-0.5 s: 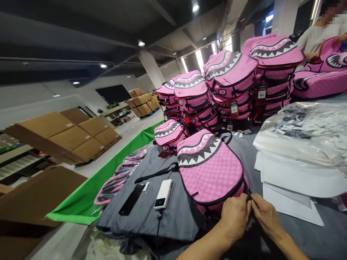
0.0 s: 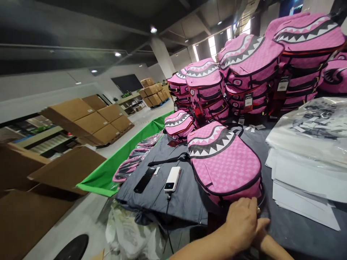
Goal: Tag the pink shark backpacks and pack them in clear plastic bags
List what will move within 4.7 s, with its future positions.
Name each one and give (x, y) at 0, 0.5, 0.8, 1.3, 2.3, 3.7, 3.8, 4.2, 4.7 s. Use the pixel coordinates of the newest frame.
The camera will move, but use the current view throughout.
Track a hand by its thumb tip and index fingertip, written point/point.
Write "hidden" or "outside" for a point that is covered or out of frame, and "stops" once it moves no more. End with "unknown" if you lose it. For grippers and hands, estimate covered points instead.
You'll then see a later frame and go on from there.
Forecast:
pink shark backpack: (224, 165) (221, 165) (218, 164) (215, 162) stops
thin white wrapping sheet: hidden hidden hidden hidden (298, 189) (217, 211) (216, 214) (228, 216) (234, 206)
left hand: (264, 218)/(256, 206) (242, 211)/(240, 210) (236, 211)/(230, 210) (222, 222)/(224, 202) (192, 215)/(194, 207) (200, 200)/(198, 203) (203, 208)/(203, 208) (232, 213)/(229, 210) (224, 212)/(229, 208)

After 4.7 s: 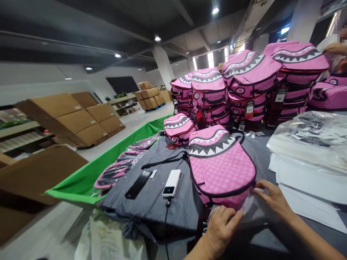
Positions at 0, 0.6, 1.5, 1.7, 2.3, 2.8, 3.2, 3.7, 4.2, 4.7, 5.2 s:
pink shark backpack: (221, 168) (221, 168) (221, 157) (223, 152) (225, 153) (222, 164) (226, 166) (227, 168) stops
thin white wrapping sheet: (247, 209) (243, 216) (234, 202) (232, 170) (235, 172) (236, 204) (246, 213) (249, 213) (253, 217) stops
left hand: (236, 216)/(241, 211) (234, 218)/(236, 216) (219, 203)/(219, 199) (220, 179)/(211, 171) (216, 180)/(217, 175) (221, 205)/(214, 203) (226, 213)/(228, 217) (246, 229)/(233, 211) (243, 224)/(241, 226) (242, 229)/(238, 231) (242, 227)/(239, 228)
right hand: (253, 187)/(257, 190) (256, 207)/(251, 206) (258, 192)/(255, 190) (248, 161)/(255, 160) (251, 163)/(252, 168) (251, 193)/(251, 203) (258, 200)/(257, 208) (260, 204)/(255, 200) (261, 201)/(259, 208) (256, 198)/(262, 204) (259, 199)/(266, 203)

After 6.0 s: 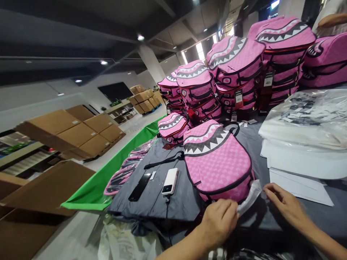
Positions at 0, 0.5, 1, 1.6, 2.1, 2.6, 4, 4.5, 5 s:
thin white wrapping sheet: (248, 199) (249, 200) (243, 204) (246, 200) (248, 196) (255, 185) (254, 187) (254, 184) (252, 185)
left hand: (238, 215)/(238, 210) (247, 215)/(242, 216) (238, 209)/(235, 202) (245, 192)/(245, 188) (256, 180)/(255, 202) (256, 195)/(255, 200) (266, 211)/(257, 198) (256, 194)/(255, 191) (252, 194)/(248, 184)
right hand: (264, 189)/(262, 192) (254, 178)/(252, 183) (243, 204)/(247, 202) (242, 191)/(244, 191) (247, 184)/(247, 189) unknown

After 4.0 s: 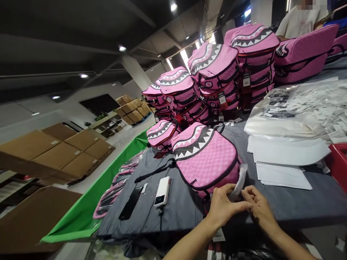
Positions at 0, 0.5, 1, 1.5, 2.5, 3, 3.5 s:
thin white wrapping sheet: (239, 183) (240, 180) (237, 180) (238, 181) (239, 180) (229, 192) (195, 215)
left hand: (251, 203)/(243, 192) (241, 189)/(242, 186) (238, 190)/(235, 180) (239, 192)/(237, 185) (239, 193)/(237, 195) (194, 170)/(176, 165) (215, 186)/(223, 178)
right hand: (243, 190)/(244, 197) (237, 189)/(237, 192) (244, 194)/(241, 196) (246, 191)/(235, 188) (250, 188)/(249, 183) (238, 175)/(238, 174) (152, 194)/(145, 180)

